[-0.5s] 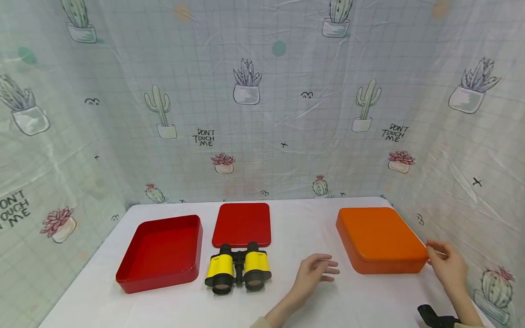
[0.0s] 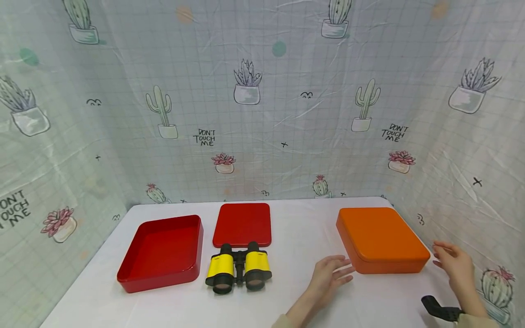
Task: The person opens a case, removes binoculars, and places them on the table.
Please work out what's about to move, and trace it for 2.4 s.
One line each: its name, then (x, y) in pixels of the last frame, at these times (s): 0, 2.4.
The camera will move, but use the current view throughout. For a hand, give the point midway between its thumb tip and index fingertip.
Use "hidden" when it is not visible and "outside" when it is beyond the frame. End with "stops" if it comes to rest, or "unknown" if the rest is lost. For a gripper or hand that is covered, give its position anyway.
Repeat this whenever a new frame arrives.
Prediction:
left hand: (343, 260) (348, 248)
right hand: (436, 244) (419, 252)

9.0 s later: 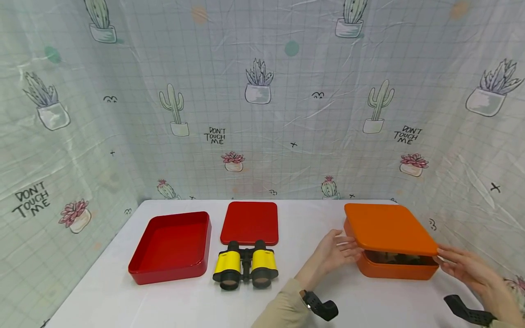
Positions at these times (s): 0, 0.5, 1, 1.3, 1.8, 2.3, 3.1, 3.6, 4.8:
orange square lid: (388, 228) (381, 226) (372, 224) (362, 221) (347, 219) (331, 216) (314, 218) (314, 219) (309, 220)
left hand: (349, 236) (338, 236) (326, 234) (316, 232) (298, 232) (283, 229) (269, 228) stops

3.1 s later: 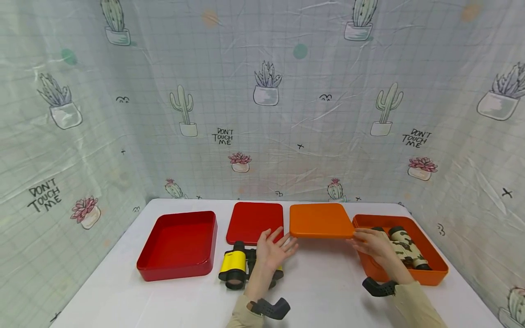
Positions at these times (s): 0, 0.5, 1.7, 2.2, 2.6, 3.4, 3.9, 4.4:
left hand: (275, 228) (274, 230) (275, 228) (276, 229) (276, 229) (280, 230) (290, 230) (308, 232)
right hand: (355, 232) (353, 232) (349, 234) (348, 236) (348, 236) (354, 245) (376, 244) (405, 245)

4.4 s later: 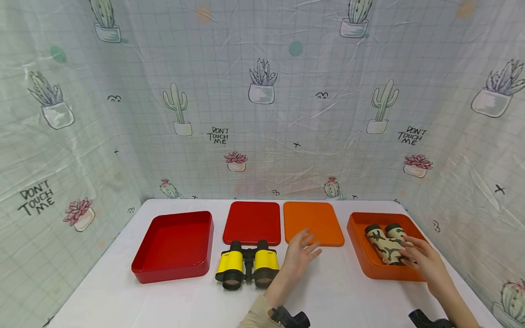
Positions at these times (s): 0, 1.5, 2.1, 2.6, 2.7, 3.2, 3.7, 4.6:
left hand: (305, 231) (383, 255) (401, 262) (404, 262) (403, 262) (392, 254) (392, 252) (388, 249)
right hand: (402, 242) (419, 241) stops

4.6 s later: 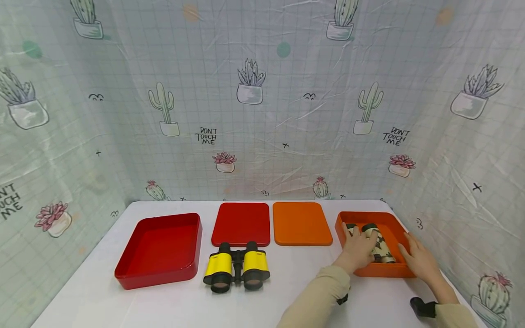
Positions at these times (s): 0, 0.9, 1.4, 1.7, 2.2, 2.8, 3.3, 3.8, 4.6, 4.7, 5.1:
camouflage binoculars: (370, 244) (371, 237) (366, 229) (362, 229) (347, 229) (337, 234) (325, 243) (316, 260) (311, 270) stops
left hand: (375, 247) (378, 236) (372, 232) (367, 233) (349, 231) (338, 236) (326, 245) (315, 261) (311, 271) stops

